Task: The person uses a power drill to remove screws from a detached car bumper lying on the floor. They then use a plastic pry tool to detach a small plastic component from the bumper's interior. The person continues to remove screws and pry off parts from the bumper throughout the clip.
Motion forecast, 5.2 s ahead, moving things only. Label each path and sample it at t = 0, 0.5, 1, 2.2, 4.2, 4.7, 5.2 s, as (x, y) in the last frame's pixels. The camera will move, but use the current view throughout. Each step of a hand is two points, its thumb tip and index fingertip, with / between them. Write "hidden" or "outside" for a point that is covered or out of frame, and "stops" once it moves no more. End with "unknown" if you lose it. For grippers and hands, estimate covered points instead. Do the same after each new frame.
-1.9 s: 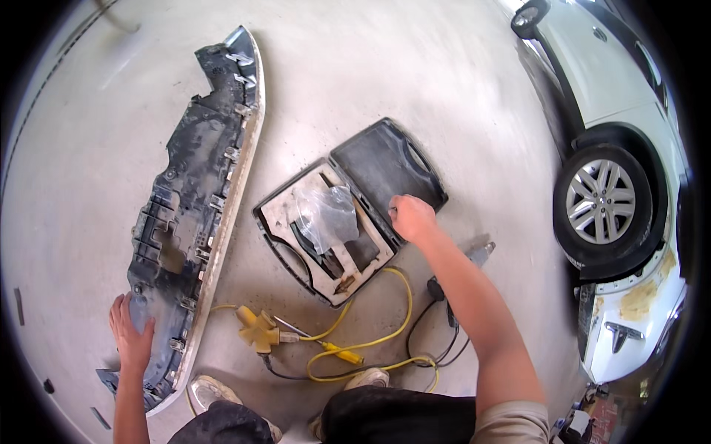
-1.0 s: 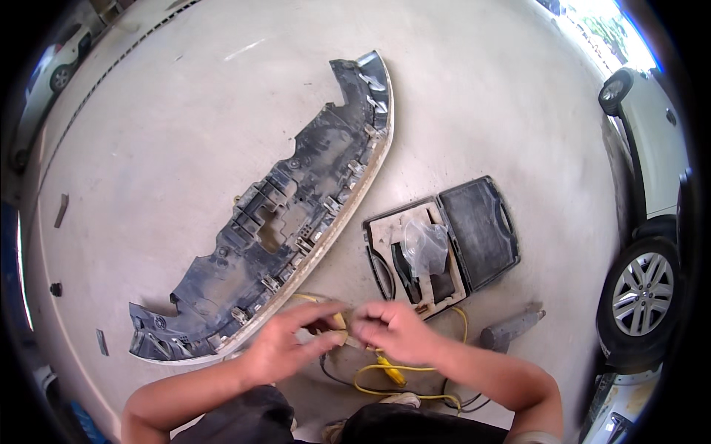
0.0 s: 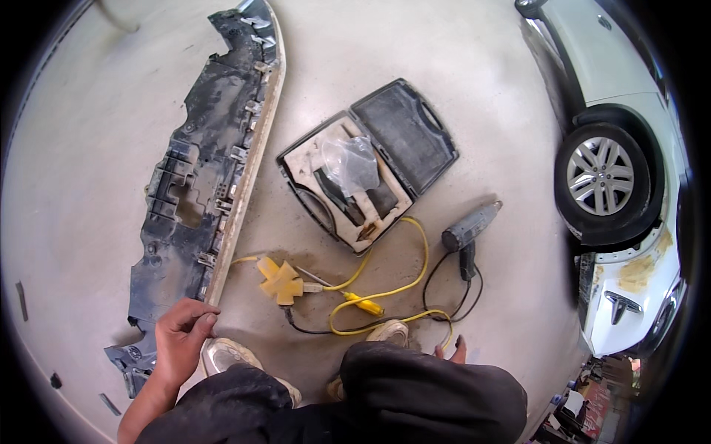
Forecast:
black hot stapler gun with yellow cord: hidden hidden (488, 283) (260, 336) (180, 335) (195, 332) (193, 319)
dusty black plastic bumper panel: (206, 183) (206, 183) (206, 183) (206, 183) (206, 183) (211, 224) (207, 227)
left hand: (212, 317)/(215, 314) (177, 300)/(180, 292) (163, 292)/(162, 280) (187, 360)/(177, 341) (188, 363)/(166, 325) (202, 361)/(180, 324) (198, 351)/(176, 315)
right hand: (439, 349)/(462, 337) (402, 366)/(417, 349) (484, 294)/(475, 244) (280, 355)/(238, 299) (248, 247)/(199, 233) (240, 240)/(223, 244) (247, 242)/(226, 246)

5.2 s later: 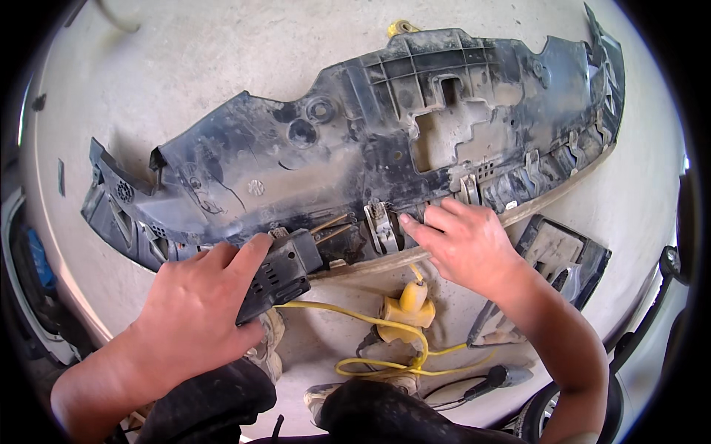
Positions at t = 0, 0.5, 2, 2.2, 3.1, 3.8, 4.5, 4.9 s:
black hot stapler gun with yellow cord: (280, 273) (291, 265) (337, 275) (337, 274) (338, 268) (339, 262) stops
left hand: (246, 319)/(256, 241) (262, 307)/(264, 235) (304, 320)/(280, 293) (315, 329)/(281, 285) (321, 310)/(290, 262) (325, 304)/(293, 265) stops

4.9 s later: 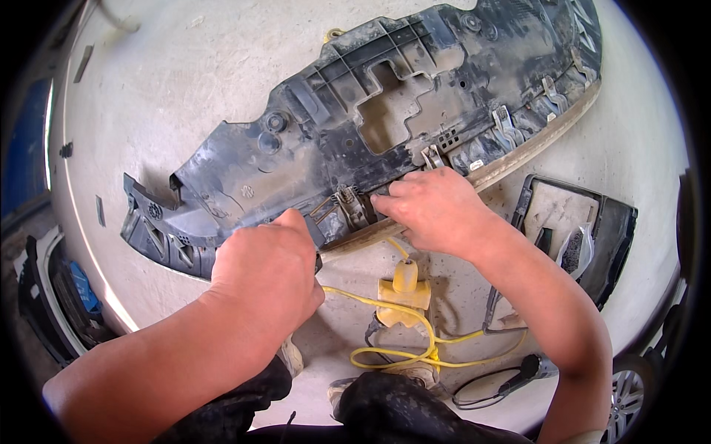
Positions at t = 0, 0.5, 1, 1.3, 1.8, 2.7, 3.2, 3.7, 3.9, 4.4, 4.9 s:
black hot stapler gun with yellow cord: (315, 242) (316, 241) (318, 240) (318, 240) (319, 241) (326, 241) (326, 243) (328, 243) (329, 243) (327, 258) (327, 258)
left hand: (309, 283)/(275, 248) (307, 282)/(275, 248) (309, 283)/(274, 250) (308, 283)/(275, 250) (306, 284)/(275, 252) (312, 287)/(281, 258) (317, 287)/(285, 260) (318, 286)/(287, 258) (321, 288)/(287, 258) (329, 288)/(289, 251) (326, 286)/(287, 250)

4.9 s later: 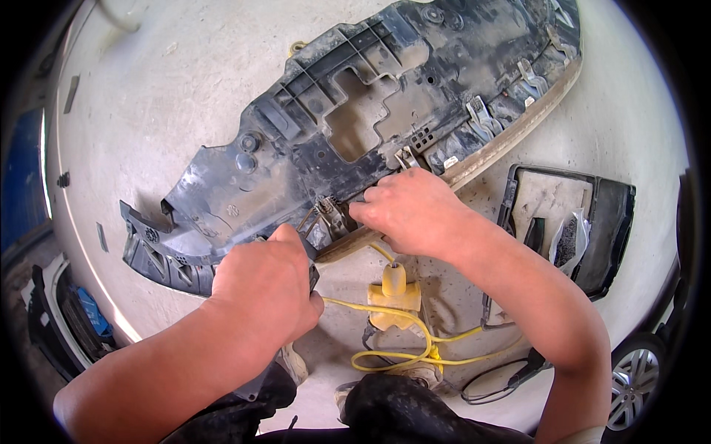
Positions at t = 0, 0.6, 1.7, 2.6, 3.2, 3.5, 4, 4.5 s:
black hot stapler gun with yellow cord: (312, 269) (314, 269) (312, 276) (313, 274) (314, 274) (314, 275) (315, 274) (306, 282)

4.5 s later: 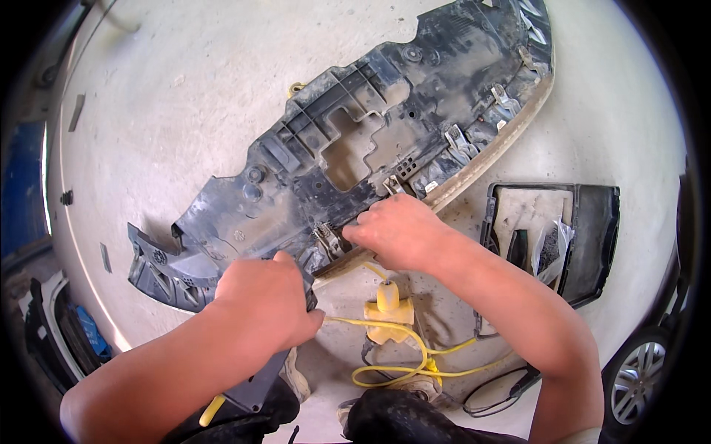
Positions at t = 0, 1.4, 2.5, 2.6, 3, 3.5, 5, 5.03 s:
black hot stapler gun with yellow cord: (308, 297) (290, 365) stops
left hand: (317, 315)/(268, 283) (271, 263)/(311, 241) (281, 263)/(316, 239) (280, 264)/(316, 238) (292, 243)/(293, 229) (318, 227)/(305, 208) (260, 173)/(252, 161) (260, 173)/(253, 162)
right hand: (383, 248)/(366, 239) (387, 243)/(369, 231) (389, 244)/(368, 231) (389, 245)/(368, 231) (388, 245)/(368, 231) (393, 244)/(370, 232) (373, 260)/(356, 242) (374, 260)/(356, 242)

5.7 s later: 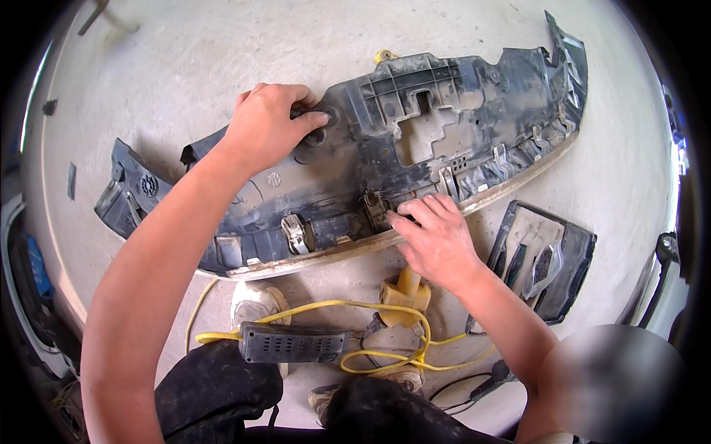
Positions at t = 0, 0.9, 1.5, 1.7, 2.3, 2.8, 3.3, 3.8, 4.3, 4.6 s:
left hand: (316, 120)/(305, 108) (211, 320)/(215, 295) (220, 159)/(218, 126) (233, 140)/(227, 126) (230, 157)/(226, 142) (225, 171)/(222, 136) (247, 209)/(226, 121) (275, 223)/(244, 124) stops
right hand: (405, 239)/(395, 220) (428, 264)/(432, 233) (336, 316)/(341, 285) (312, 282)/(311, 247) (308, 260)/(304, 234) (311, 258)/(302, 225) stops

